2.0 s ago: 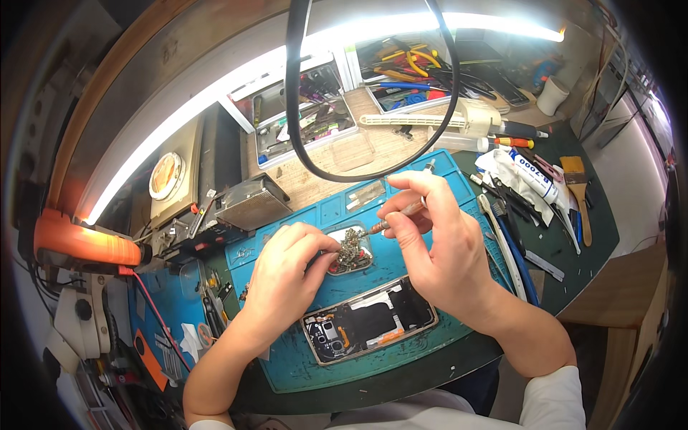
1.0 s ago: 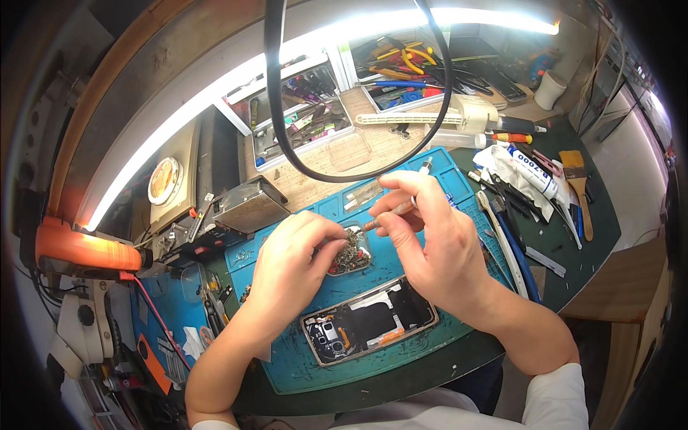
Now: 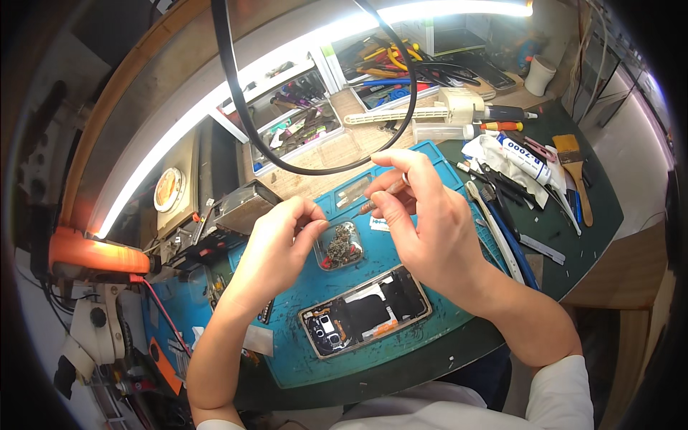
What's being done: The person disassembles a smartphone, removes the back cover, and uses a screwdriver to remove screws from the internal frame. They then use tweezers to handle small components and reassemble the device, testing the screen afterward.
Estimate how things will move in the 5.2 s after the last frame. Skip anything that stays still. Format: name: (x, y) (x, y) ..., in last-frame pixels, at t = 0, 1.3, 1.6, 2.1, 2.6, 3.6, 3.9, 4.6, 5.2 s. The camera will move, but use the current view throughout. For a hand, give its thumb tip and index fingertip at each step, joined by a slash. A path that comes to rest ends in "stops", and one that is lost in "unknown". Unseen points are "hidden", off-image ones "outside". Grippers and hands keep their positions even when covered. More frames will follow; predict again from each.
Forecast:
silver and copper precision screwdriver: (385, 195) (344, 267) (342, 274) (340, 279) (322, 357) (322, 352) (315, 358) (329, 289) (341, 231)
left hand: (324, 228)/(318, 223) (314, 305)/(307, 281) (312, 302)/(307, 284) (316, 307)/(311, 290) (330, 360)/(327, 342) (312, 351)/(303, 333) (312, 350)/(303, 331) (246, 290)/(234, 263) (258, 263)/(254, 250)
right hand: (377, 199)/(380, 158) (342, 266)/(328, 221) (342, 271)/(323, 230) (339, 283)/(320, 229) (329, 359)/(278, 343) (340, 350)/(285, 337) (324, 357)/(271, 338) (328, 356)/(266, 346) (347, 230)/(337, 194)

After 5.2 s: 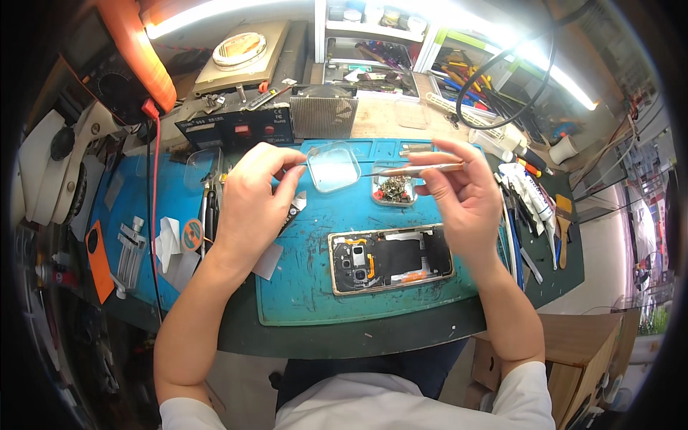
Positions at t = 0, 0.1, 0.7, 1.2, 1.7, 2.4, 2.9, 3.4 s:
silver and copper precision screwdriver: (417, 170) (399, 170) (384, 169) (391, 173) (399, 171) (402, 174) stops
left hand: (296, 169)/(300, 154) (296, 168)/(300, 155) (320, 193)/(324, 175) (324, 195)/(324, 189) (323, 189)/(327, 193) (321, 191)/(329, 198) (317, 188)/(320, 195) (319, 189)/(320, 193)
right hand: (426, 171)/(430, 139) (403, 173)/(405, 144) (391, 170)/(392, 134) (399, 173)/(400, 136) (411, 168)/(414, 130) (410, 174)/(415, 134) (416, 173)/(423, 132) (411, 174)/(419, 137)

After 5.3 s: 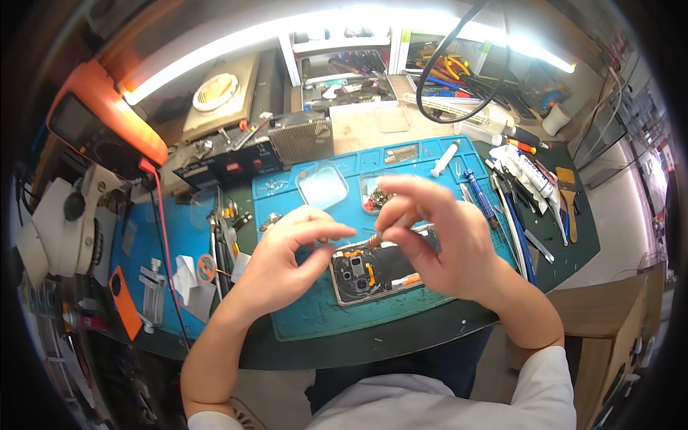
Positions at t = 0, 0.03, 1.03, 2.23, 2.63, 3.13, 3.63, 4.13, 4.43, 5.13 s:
silver and copper precision screwdriver: (376, 240) (373, 246) hidden hidden (441, 196) (494, 234) stops
smartphone with back cover removed: (387, 267) (387, 267) (387, 267) (387, 267) (387, 267) (395, 262) (368, 215) (281, 253) (270, 245) (284, 207)
left hand: (329, 252)/(351, 234) (332, 258)/(356, 242) (335, 273)/(356, 263) (299, 222)/(316, 212) (344, 295)/(348, 223) (345, 295)/(357, 219) (245, 257)/(273, 154) (226, 295)/(303, 212) (199, 285)/(302, 196) (210, 205)/(318, 193)
right hand: (384, 233)/(381, 176) (383, 240)/(376, 186) (382, 282)/(342, 244) (380, 277)/(340, 238) (436, 220)/(439, 163) (424, 281)/(434, 226) (422, 202)/(334, 228) (360, 216)/(246, 263) (331, 206)/(278, 253) (347, 261)/(340, 214)

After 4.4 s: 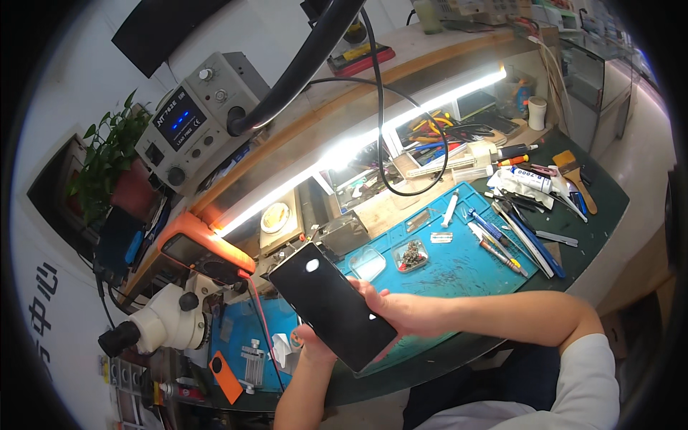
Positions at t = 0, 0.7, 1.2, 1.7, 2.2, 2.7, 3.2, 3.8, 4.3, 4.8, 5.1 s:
smartphone with back cover removed: (333, 306) (341, 284) (350, 288) (349, 283) (343, 281) (345, 282) (343, 283) (330, 282) (333, 281) (362, 272) (427, 291)
small clear box of screws: (410, 256) (410, 256) (410, 256) (410, 256) (410, 256) (410, 256) (410, 256) (413, 256) (422, 216) stops
left hand: (291, 333)/(349, 273) (291, 292)/(363, 269) (304, 293)/(375, 275) (301, 285)/(374, 270) (295, 289)/(365, 267) (298, 290)/(366, 268) (298, 290)/(365, 267) (286, 288)/(350, 266) (291, 285)/(355, 262) (371, 296)/(369, 268) (334, 278)/(321, 259)
right hand: (363, 274)/(344, 315) (385, 306)/(370, 277) (393, 269)/(386, 231) (389, 288)/(380, 246) (391, 312)/(394, 299) (384, 358)/(356, 330) (381, 351)/(359, 325) (418, 272)/(407, 229) (425, 226)/(425, 192) (391, 289)/(378, 265) (452, 270)/(433, 267)

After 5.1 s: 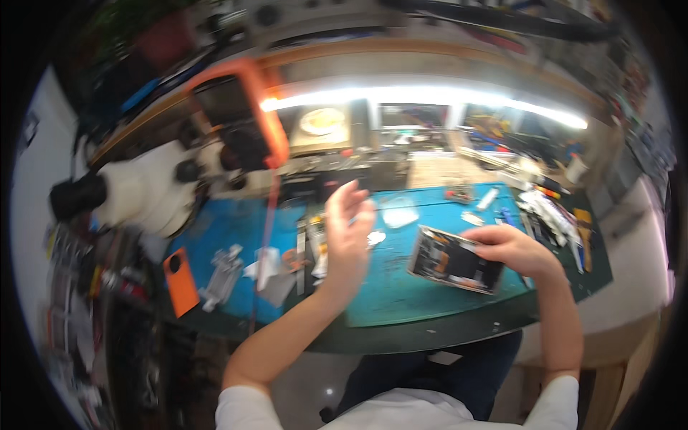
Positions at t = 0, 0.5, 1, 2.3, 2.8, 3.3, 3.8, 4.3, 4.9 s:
smartphone with back cover removed: (456, 260) (446, 274) stops
dark green rotary tool: hidden (146, 274) (146, 274) (173, 340) (282, 404) (225, 417) (228, 425) (239, 428) (235, 421)
left hand: (375, 208)/(359, 185) (247, 317)/(220, 304) (138, 285)/(119, 288) (193, 340)/(187, 346) (268, 388)/(270, 371) (213, 375)/(224, 369) (217, 377)/(227, 377) (196, 360)/(209, 349) (218, 377)/(229, 377)
right hand: (475, 253)/(457, 242) (491, 251)/(483, 240) (522, 274)/(519, 262) (450, 324)/(449, 304) (284, 373)/(280, 371) (236, 392)/(230, 379) (244, 402)/(234, 386) (252, 407)/(242, 392) (256, 409)/(244, 393)

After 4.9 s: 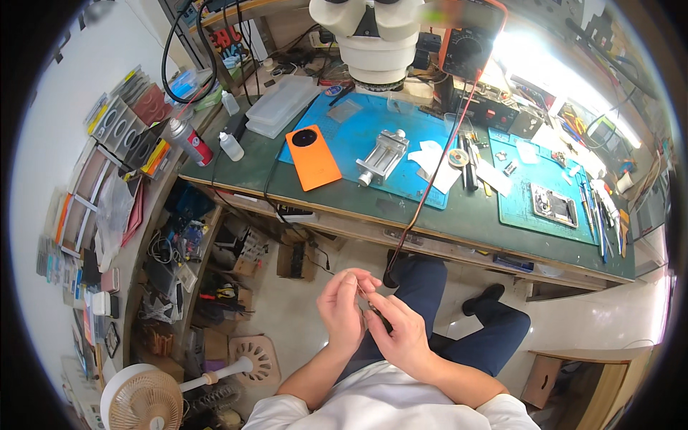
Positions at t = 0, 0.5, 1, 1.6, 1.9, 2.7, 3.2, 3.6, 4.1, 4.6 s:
dark green rotary tool: (383, 322) (398, 311) (405, 321) (405, 325) (406, 326) (414, 335) (422, 347) (419, 344) stops
left hand: (337, 273)/(355, 273) (368, 289)/(379, 277) (381, 305)/(382, 295) (381, 300)/(382, 294) (382, 305)/(384, 299) (398, 333)/(402, 320) (415, 353)/(418, 337) (414, 350)/(415, 335) (417, 347)/(410, 330) (412, 350)/(411, 325)
right hand: (369, 319)/(365, 296) (377, 311)/(380, 299) (382, 327)/(380, 311) (386, 332)/(381, 310) (390, 332)/(380, 313) (390, 349)/(389, 337) (397, 363)/(392, 344) (394, 355)/(393, 339) (391, 349)/(398, 332) (393, 350)/(398, 332)

